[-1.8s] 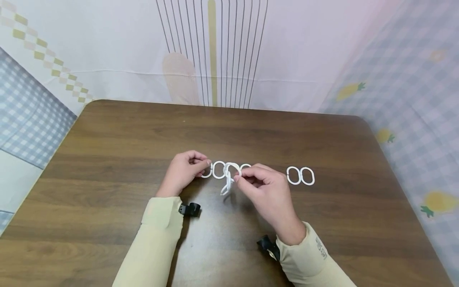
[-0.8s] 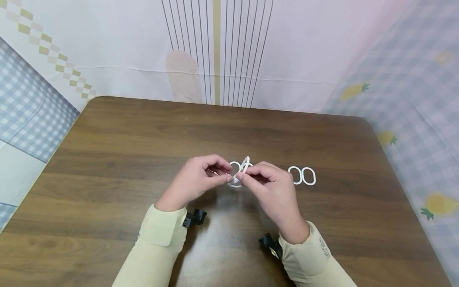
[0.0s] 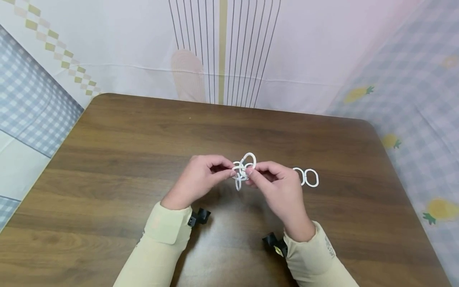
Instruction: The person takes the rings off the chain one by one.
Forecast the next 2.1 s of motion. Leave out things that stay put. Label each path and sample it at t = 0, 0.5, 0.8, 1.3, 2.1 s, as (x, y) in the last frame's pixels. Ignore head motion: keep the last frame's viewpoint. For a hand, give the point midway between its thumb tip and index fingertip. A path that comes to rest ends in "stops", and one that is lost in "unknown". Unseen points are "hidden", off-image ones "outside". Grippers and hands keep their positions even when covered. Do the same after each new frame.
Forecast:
left hand: (238, 172) (236, 167) (235, 166) stops

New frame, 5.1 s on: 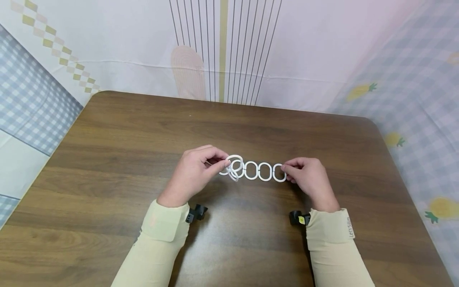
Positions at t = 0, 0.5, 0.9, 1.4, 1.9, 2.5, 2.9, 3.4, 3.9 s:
white plastic C-ring: (235, 163) (234, 163) (235, 162) (235, 162) (233, 164) (226, 168) (224, 168) (222, 166) (210, 159)
white plastic C-ring: (234, 174) (233, 173) (234, 173) (234, 175) (236, 173) (238, 171) (239, 169) (240, 168) (252, 161)
left hand: (232, 163) (231, 163) (232, 162) (233, 163) (231, 164) (227, 162) (225, 161) (222, 159) (209, 153)
right hand: (284, 168) (264, 169) (242, 179) (239, 179) (241, 176) (242, 175) (243, 173) (248, 171) (259, 164)

